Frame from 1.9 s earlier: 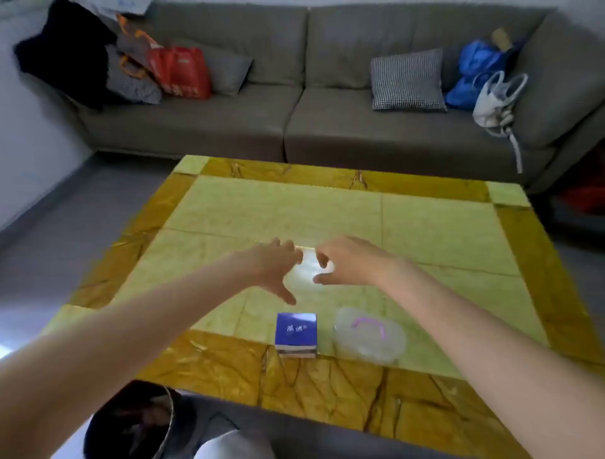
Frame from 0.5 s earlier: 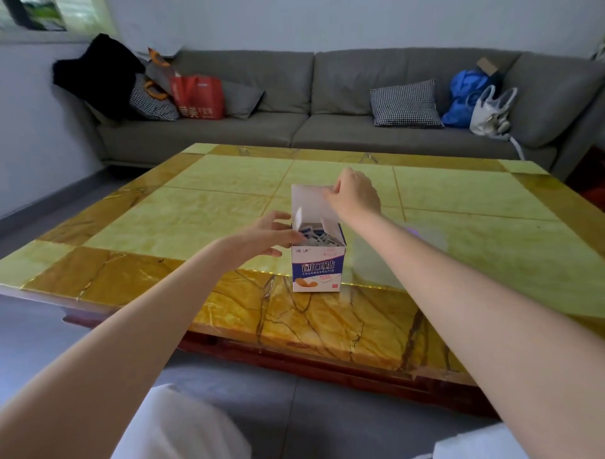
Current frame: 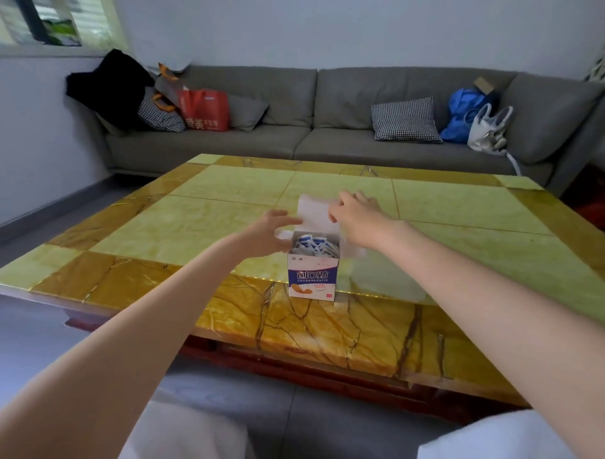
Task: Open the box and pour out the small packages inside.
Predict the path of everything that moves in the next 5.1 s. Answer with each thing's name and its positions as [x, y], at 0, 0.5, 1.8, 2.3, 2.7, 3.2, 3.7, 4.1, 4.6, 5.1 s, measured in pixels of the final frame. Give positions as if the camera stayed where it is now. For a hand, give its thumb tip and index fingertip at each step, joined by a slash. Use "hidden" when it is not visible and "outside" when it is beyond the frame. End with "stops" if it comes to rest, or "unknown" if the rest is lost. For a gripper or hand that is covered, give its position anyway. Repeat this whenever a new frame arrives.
blue and white cardboard bandage box: [314, 268] [321, 272] [251, 230] [271, 218] [288, 215] [284, 214] [291, 208] [295, 219] [252, 220] [273, 216]
loose bunch of wrapped bandages: [315, 246] [318, 248] [307, 243] [295, 276] stops
left hand: [291, 243]/[303, 214] [308, 259]/[307, 231] [255, 221]/[229, 194] [279, 229]/[258, 184] [287, 241]/[277, 192] [284, 234]/[268, 186] [283, 242]/[287, 199] [292, 257]/[287, 209] [242, 260]/[235, 214] [270, 250]/[258, 202]
right hand: [354, 224]/[335, 218] [320, 255]/[294, 236] [323, 229]/[328, 236] [304, 218]/[282, 189] [298, 239]/[287, 215] [294, 227]/[294, 194] [282, 225]/[279, 207] [302, 229]/[296, 227] [333, 234]/[331, 243] [275, 250]/[268, 231]

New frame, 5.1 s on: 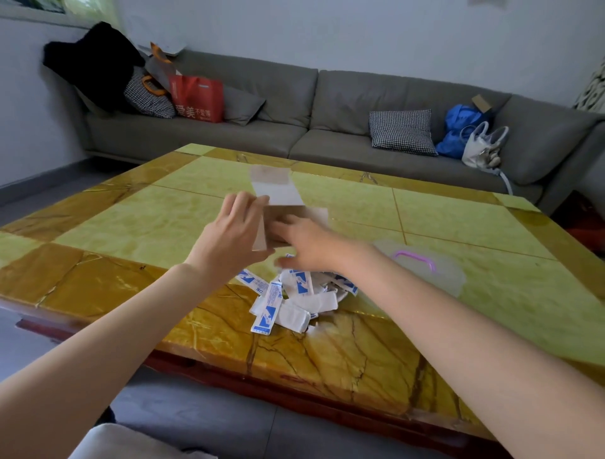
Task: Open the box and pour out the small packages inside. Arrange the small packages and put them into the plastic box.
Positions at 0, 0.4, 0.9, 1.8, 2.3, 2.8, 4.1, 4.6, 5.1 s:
blue and white cardboard bandage box: [274, 220] [270, 221] [251, 220] [228, 241] stops
clear plastic box with purple handle: [419, 272] [419, 272] [419, 272] [419, 272] [398, 278] [413, 278] stops
left hand: [268, 258]/[258, 202] [263, 253]/[254, 199] [250, 250]/[239, 198] [237, 232]/[193, 197] [368, 289]/[365, 234] [390, 282]/[377, 244] [296, 261]/[292, 240] [284, 308]/[283, 277] [263, 254]/[259, 255]
right hand: [274, 259]/[266, 236] [302, 243]/[268, 238] [277, 245]/[257, 233] [305, 245]/[295, 238] [393, 298]/[397, 241] [408, 279]/[404, 241] [315, 278]/[304, 264] [308, 274]/[294, 270] [330, 256]/[316, 240]

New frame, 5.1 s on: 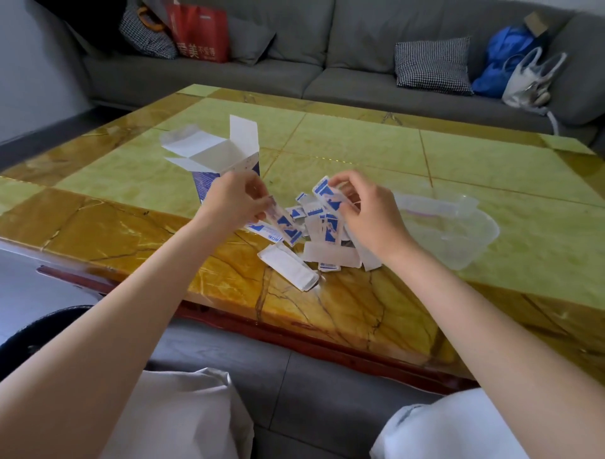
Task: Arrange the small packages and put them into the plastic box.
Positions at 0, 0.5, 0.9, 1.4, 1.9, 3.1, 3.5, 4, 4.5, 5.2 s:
small stack of wrapped bandages: [329, 194] [327, 219] [324, 195] [333, 230] [326, 253] [322, 255] [327, 206] [320, 239] [337, 210] [315, 253]
left hand: [270, 198]/[266, 199] [252, 190]/[253, 191] [307, 224]/[305, 221] [291, 239]/[286, 231] [318, 273]/[319, 239] [296, 257]/[295, 243] [313, 215]/[310, 216] [306, 241]/[306, 231] [302, 239]/[292, 248] [310, 264]/[313, 243]
right hand: [346, 199]/[330, 181] [338, 218]/[325, 212] [325, 186]/[326, 185] [324, 228]/[331, 223] [331, 237]/[340, 250] [316, 248]/[314, 249] [326, 199]/[320, 196] [326, 237]/[319, 236] [342, 209]/[335, 204] [323, 252]/[319, 237]

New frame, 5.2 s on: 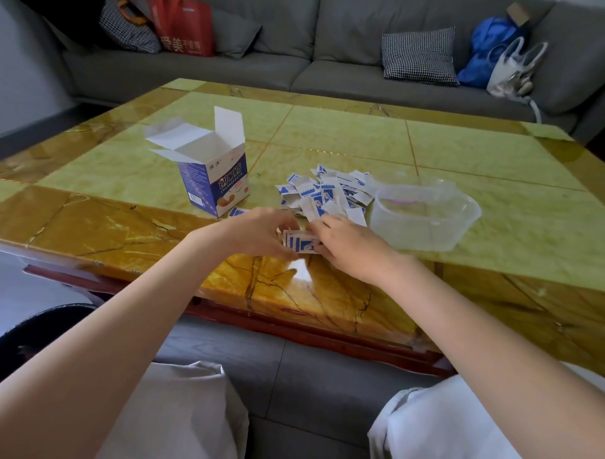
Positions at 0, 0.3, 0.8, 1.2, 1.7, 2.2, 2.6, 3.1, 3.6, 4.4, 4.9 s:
small stack of wrapped bandages: [302, 241] [312, 244] [316, 241] [329, 193] [420, 233] stops
small stack of wrapped bandages: hidden hidden hidden hidden hidden hidden hidden [324, 238] [326, 244] [335, 181] [319, 229]
left hand: [298, 252]/[301, 232] [294, 246]/[294, 237] [293, 234]/[298, 227] [308, 195]/[317, 182] [395, 211]/[394, 209] [395, 201]/[394, 199] [345, 181]/[360, 182] [318, 216]/[322, 184] [312, 246]/[320, 212] [280, 226]/[283, 208] [308, 225]/[306, 224]
right hand: [311, 240]/[307, 226] [323, 252]/[331, 241] [332, 247]/[328, 243] [343, 182]/[335, 184] [418, 222]/[403, 223] [407, 212]/[402, 219] [378, 177]/[363, 184] [323, 241]/[311, 223] [323, 253]/[320, 229] [316, 176]/[311, 177] [306, 236]/[322, 244]

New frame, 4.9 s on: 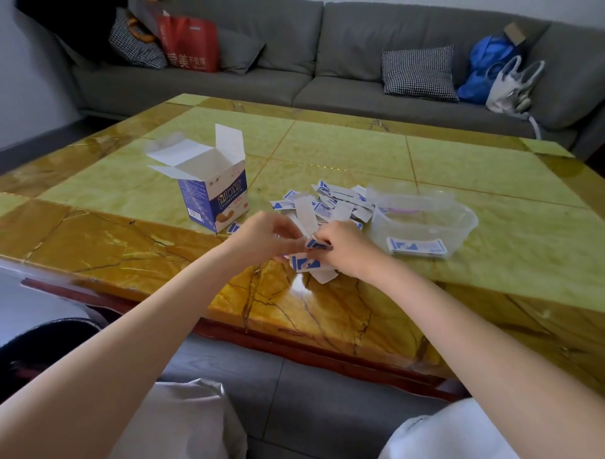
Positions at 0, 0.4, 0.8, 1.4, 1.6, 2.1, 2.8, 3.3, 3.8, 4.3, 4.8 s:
small stack of wrapped bandages: [319, 246] [331, 232] [308, 250] [318, 211] [299, 220] [285, 244] [297, 241] [298, 252] [298, 261] [293, 243] [294, 239]
left hand: [307, 242]/[305, 241] [287, 229]/[291, 233] [300, 235]/[310, 233] [310, 224]/[306, 223] [273, 258]/[269, 237] [280, 251]/[281, 242] [288, 247]/[289, 244] [249, 239]/[270, 220] [260, 245]/[263, 233] [259, 247]/[260, 231] [257, 250]/[269, 232]
right hand: [305, 253]/[321, 262] [330, 220]/[319, 226] [313, 235]/[307, 237] [318, 193]/[306, 207] [304, 207]/[298, 197] [284, 230]/[285, 220] [305, 239]/[314, 231] [309, 245]/[294, 237] [312, 250]/[298, 250] [307, 240]/[299, 235] [298, 234]/[295, 229]

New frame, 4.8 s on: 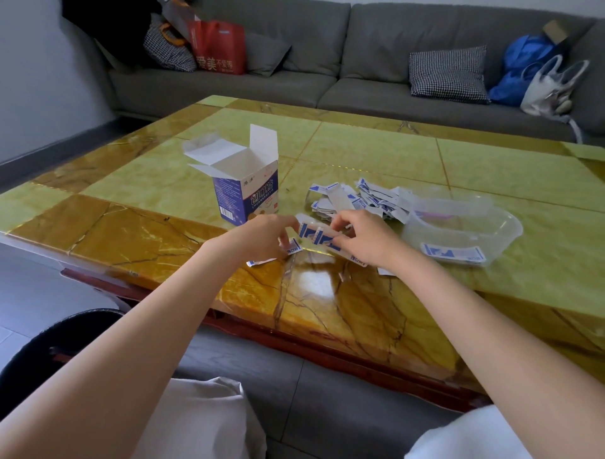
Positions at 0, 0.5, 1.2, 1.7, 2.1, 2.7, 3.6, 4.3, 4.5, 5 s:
small stack of wrapped bandages: [326, 240] [333, 240] [345, 220] [385, 186] [431, 244] [413, 246] [361, 239] [360, 245] [371, 223] [365, 226]
left hand: [288, 250]/[300, 233] [295, 227]/[296, 227] [311, 200]/[318, 201] [372, 250]/[374, 241] [410, 268]/[413, 241] [356, 233]/[359, 230] [337, 252]/[337, 238] [336, 242]/[334, 241] [316, 231]/[313, 235] [353, 238]/[353, 239]
right hand: [330, 235]/[327, 231] [325, 232]/[327, 229] [342, 217]/[337, 210] [398, 190]/[400, 174] [444, 249]/[436, 246] [416, 246]/[419, 246] [384, 233]/[362, 219] [387, 241]/[374, 240] [391, 228]/[379, 220] [365, 224]/[363, 220]

